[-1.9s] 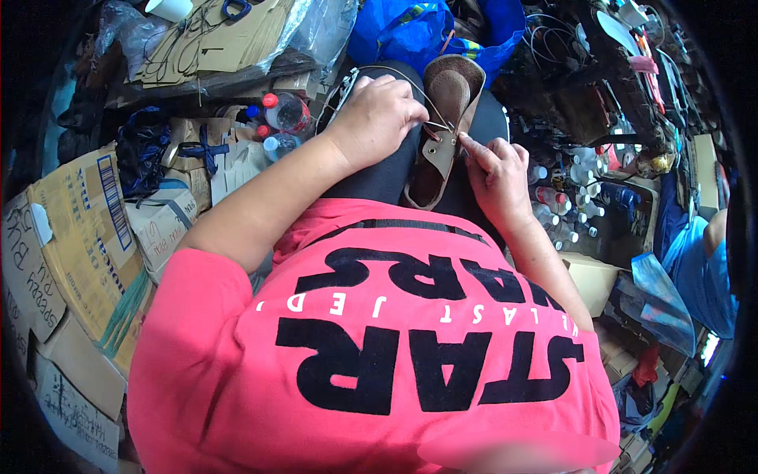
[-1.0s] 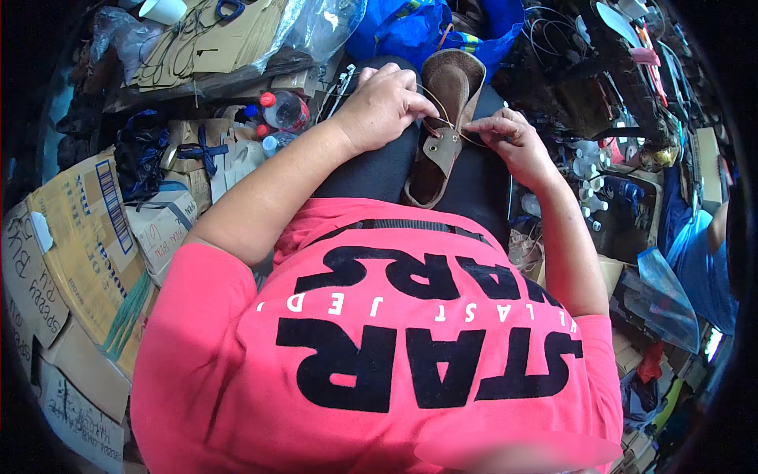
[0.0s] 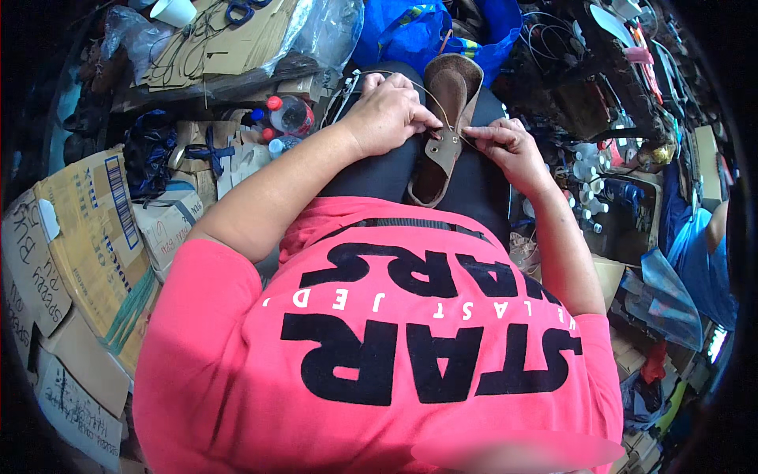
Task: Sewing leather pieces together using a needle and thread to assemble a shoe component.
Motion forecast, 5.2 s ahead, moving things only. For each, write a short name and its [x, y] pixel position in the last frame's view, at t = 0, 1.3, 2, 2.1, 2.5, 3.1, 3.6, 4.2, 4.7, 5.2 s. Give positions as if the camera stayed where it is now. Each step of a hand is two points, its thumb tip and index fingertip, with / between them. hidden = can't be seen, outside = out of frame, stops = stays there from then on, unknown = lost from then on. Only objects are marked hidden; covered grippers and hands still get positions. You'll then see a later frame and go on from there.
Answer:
brown leather shoe upper: [445, 130] [445, 129] [445, 129] [442, 130] [442, 129] [443, 133] [441, 130] [463, 150] stops
tan sewing thread: [439, 109] [448, 117] [478, 128] [469, 130] [457, 131] [476, 134] [468, 136] [456, 139] [467, 142] [476, 150]
metal sewing needle: [447, 128] [469, 131] hidden hidden hidden hidden hidden hidden [577, 138] hidden
metal sewing needle: [462, 132] [442, 124] hidden hidden hidden hidden hidden hidden outside hidden
left hand: [419, 130]/[434, 126] [431, 125]/[429, 120] [439, 126]/[437, 121] [437, 125]/[435, 121] [434, 126]/[435, 122] [429, 120]/[431, 119] [436, 121]/[434, 123] [386, 105]/[394, 106] outside [204, 26]/[208, 15]
right hand: [483, 146]/[469, 131] [476, 138]/[484, 137] [510, 119]/[514, 114] [488, 133]/[492, 128] [475, 134]/[469, 129] [534, 126]/[536, 119] [487, 140]/[492, 139] [514, 183]/[508, 176] [614, 147]/[598, 142] [561, 218]/[563, 207]

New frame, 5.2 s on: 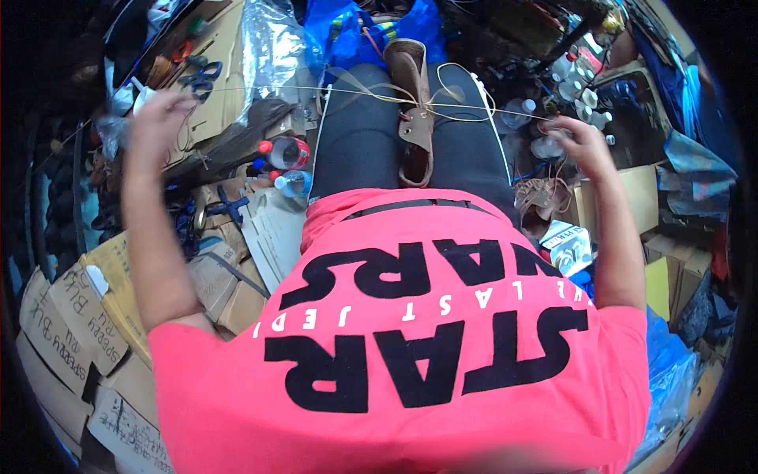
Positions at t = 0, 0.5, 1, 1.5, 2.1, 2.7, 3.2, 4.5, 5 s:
brown leather shoe upper: [415, 115] [415, 115] [415, 115] [422, 117] [425, 117] [427, 115] [423, 117] [420, 110] [440, 99]
tan sewing thread: [426, 107] [430, 108] [413, 107] [458, 112] [442, 109] [434, 108] [427, 97] [428, 107] [380, 109]
metal sewing needle: hidden hidden hidden [491, 98] [445, 107] hidden hidden hidden hidden
left hand: [173, 113]/[172, 104] [343, 105]/[351, 76] [204, 104]/[207, 106] [428, 98]/[425, 75] [435, 105]/[429, 98] [427, 110]/[442, 106] [425, 99]/[437, 86] [302, 88]/[298, 88] [431, 160]/[436, 112]
right hand: [557, 137]/[555, 126] [517, 141]/[520, 123] [555, 141]/[561, 144] [502, 101]/[497, 95] [460, 107]/[452, 102] [462, 114]/[449, 110] [444, 107]/[443, 106] [543, 123]/[541, 110] [458, 92]/[467, 84]

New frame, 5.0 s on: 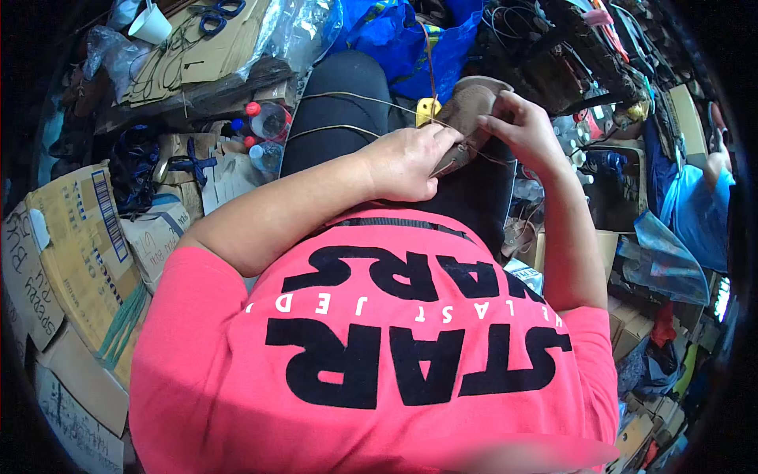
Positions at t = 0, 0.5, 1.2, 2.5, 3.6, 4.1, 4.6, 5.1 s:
brown leather shoe upper: [465, 123] [449, 137] [449, 142] [448, 137] stops
tan sewing thread: [403, 110] [482, 147] [489, 152] [462, 133] [450, 122] [450, 123] [458, 131] [424, 78]
metal sewing needle: hidden hidden [509, 185] [467, 139] [466, 133] [466, 133] [464, 132] [451, 127]
metal sewing needle: hidden hidden hidden hidden [452, 124] [453, 127] [455, 129] [471, 134]
left hand: [435, 179]/[456, 134] [466, 119]/[477, 97] [477, 130]/[481, 101] [457, 124]/[472, 117] [428, 117]/[441, 116] [428, 118]/[441, 118] [439, 122]/[449, 124] [442, 126]/[443, 119]
right hand: [482, 122]/[493, 118] [476, 125]/[489, 112] [505, 174]/[523, 188] [479, 144]/[473, 133] [488, 147]/[472, 131] [490, 147]/[471, 132] [485, 147]/[468, 131] [467, 143]/[466, 130]

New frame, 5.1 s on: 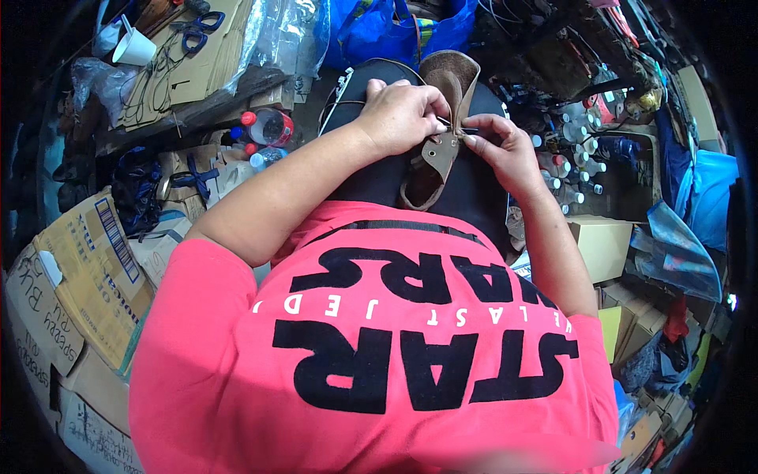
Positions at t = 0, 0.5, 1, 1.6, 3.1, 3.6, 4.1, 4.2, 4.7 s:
tan sewing thread: [415, 75] [474, 130] [486, 125] [451, 121] [450, 126] [481, 136] [468, 133] [467, 132] [458, 134]
metal sewing needle: [469, 130] [487, 138] hidden hidden hidden [469, 129] [463, 132] [463, 132] hidden
left hand: [438, 125]/[439, 117] [436, 123]/[432, 117] [443, 126]/[439, 121] [312, 92]/[313, 91] [318, 79]/[316, 61] [456, 130]/[452, 117] [452, 128]/[460, 125] [449, 129]/[461, 127] [444, 126]/[462, 122]
right hand: [465, 140]/[464, 127] [487, 149]/[493, 146] [523, 118]/[524, 111] [541, 145]/[538, 147] [546, 170]/[545, 164] [490, 134]/[485, 126] [479, 146]/[475, 136] stops

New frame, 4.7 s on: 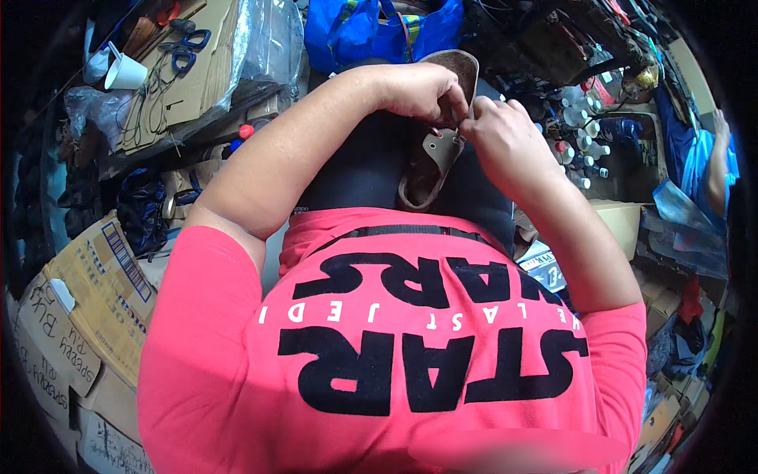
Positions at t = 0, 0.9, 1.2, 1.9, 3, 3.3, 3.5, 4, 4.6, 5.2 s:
brown leather shoe upper: [441, 134] [438, 125] [438, 125] [444, 112] [462, 123] [457, 121] [461, 119] [454, 111] [449, 128] [462, 108]
tan sewing thread: [452, 133] [440, 120] [446, 124] [427, 118] [427, 118] [427, 118] [427, 118] [427, 118] [481, 150] [407, 94]
left hand: [441, 123]/[459, 118] [349, 48]/[339, 82] [338, 48]/[328, 86] [442, 184]/[425, 125] [418, 174]/[437, 145] [420, 169]/[427, 145] [439, 168]/[437, 150] [455, 144]/[440, 130] [475, 119]/[471, 83] [461, 165]/[447, 147]
right hand: [477, 136]/[472, 133] [548, 89]/[528, 90] [553, 106]/[550, 134] [476, 94]/[482, 55] [488, 116]/[490, 114] [472, 122]/[481, 115] [480, 112]/[484, 114] [479, 112]/[495, 113] [501, 162]/[508, 168] [479, 99]/[493, 93]

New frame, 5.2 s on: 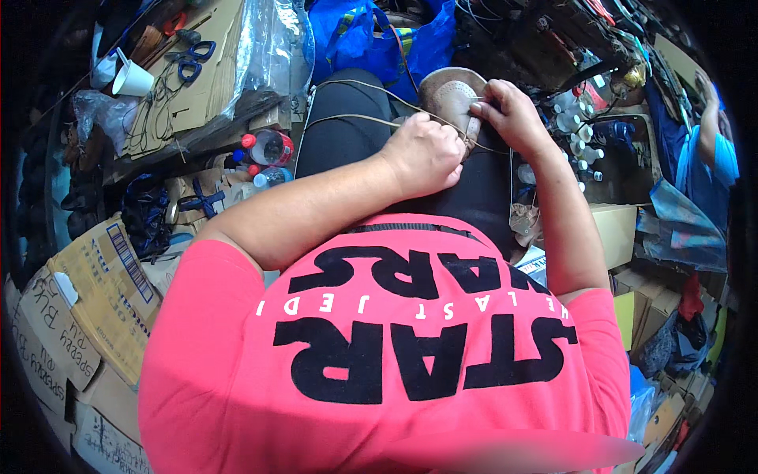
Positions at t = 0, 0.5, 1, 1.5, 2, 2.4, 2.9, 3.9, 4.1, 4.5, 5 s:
brown leather shoe upper: [455, 116] [443, 135] [445, 131] [446, 134] [447, 133] [447, 132] stops
tan sewing thread: [403, 104] [474, 147] [469, 147] [460, 141] [463, 139] [458, 139] [435, 118] [459, 139] stops
metal sewing needle: hidden hidden hidden hidden hidden hidden [428, 122] [453, 129] [454, 130] [457, 134] [482, 142]
metal sewing needle: [479, 137] [476, 125] [471, 140] [468, 138] [471, 138] [465, 139] [462, 134] [465, 133] [466, 133] [465, 135] [447, 128]
left hand: [455, 171]/[441, 154] [456, 131]/[471, 90] [462, 123]/[466, 115] [459, 124]/[469, 120] [454, 128]/[470, 120] [453, 123]/[473, 109] [408, 118]/[424, 112] [439, 122]/[452, 122] [432, 127]/[447, 123] [448, 133]/[448, 124] [439, 126]/[437, 120]
right hand: [472, 108]/[485, 101] [493, 139]/[488, 130] [489, 154]/[481, 143] [483, 145]/[478, 137] [487, 146]/[475, 137] [474, 143]/[471, 133] [479, 162]/[467, 140] [481, 143]/[467, 130] [479, 150]/[470, 134] [466, 141]/[467, 135] [482, 148]/[486, 146]

